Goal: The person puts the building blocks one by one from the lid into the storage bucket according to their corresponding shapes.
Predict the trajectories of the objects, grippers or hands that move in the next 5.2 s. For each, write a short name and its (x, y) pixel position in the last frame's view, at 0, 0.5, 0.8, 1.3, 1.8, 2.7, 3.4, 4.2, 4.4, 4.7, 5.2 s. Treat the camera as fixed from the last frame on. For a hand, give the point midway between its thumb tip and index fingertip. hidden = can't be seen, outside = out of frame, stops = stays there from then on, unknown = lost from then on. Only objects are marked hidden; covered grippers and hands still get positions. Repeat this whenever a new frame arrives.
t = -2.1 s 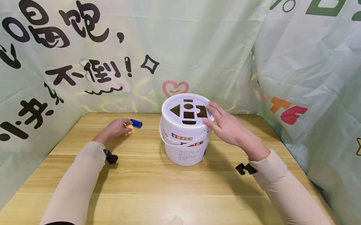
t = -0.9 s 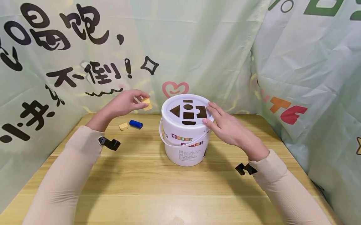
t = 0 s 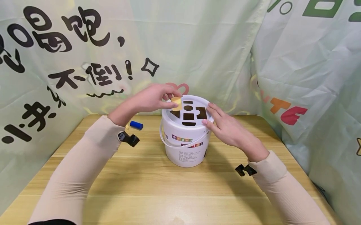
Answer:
yellow cube block: (176, 104) (186, 110) (188, 112) (189, 114) hidden hidden hidden hidden hidden hidden hidden
left hand: (182, 102) (192, 107) (194, 110) (195, 113) (189, 110) (150, 108) (133, 118) (130, 126) (130, 127) (128, 127) (128, 129)

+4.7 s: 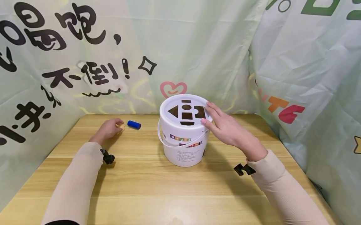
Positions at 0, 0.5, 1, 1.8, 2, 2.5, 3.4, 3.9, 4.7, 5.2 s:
flat pale yellow block: (121, 127) (120, 128) (118, 127) (121, 114) (125, 108) (139, 101) (174, 108) (186, 116) hidden hidden
left hand: (125, 127) (125, 129) (122, 127) (128, 114) (132, 109) (146, 103) (182, 111) (194, 119) (194, 119) (173, 108)

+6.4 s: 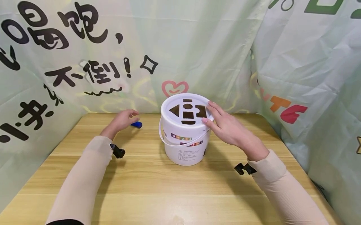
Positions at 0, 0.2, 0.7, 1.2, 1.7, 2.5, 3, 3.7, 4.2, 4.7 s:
blue cylinder block: (136, 124) (136, 124) (135, 124) (134, 127) (138, 123) (151, 105) (163, 91) (187, 94) (192, 100) (192, 102)
left hand: (142, 116) (141, 118) (141, 122) (139, 126) (142, 124) (154, 100) (166, 88) (190, 90) (195, 95) (195, 99)

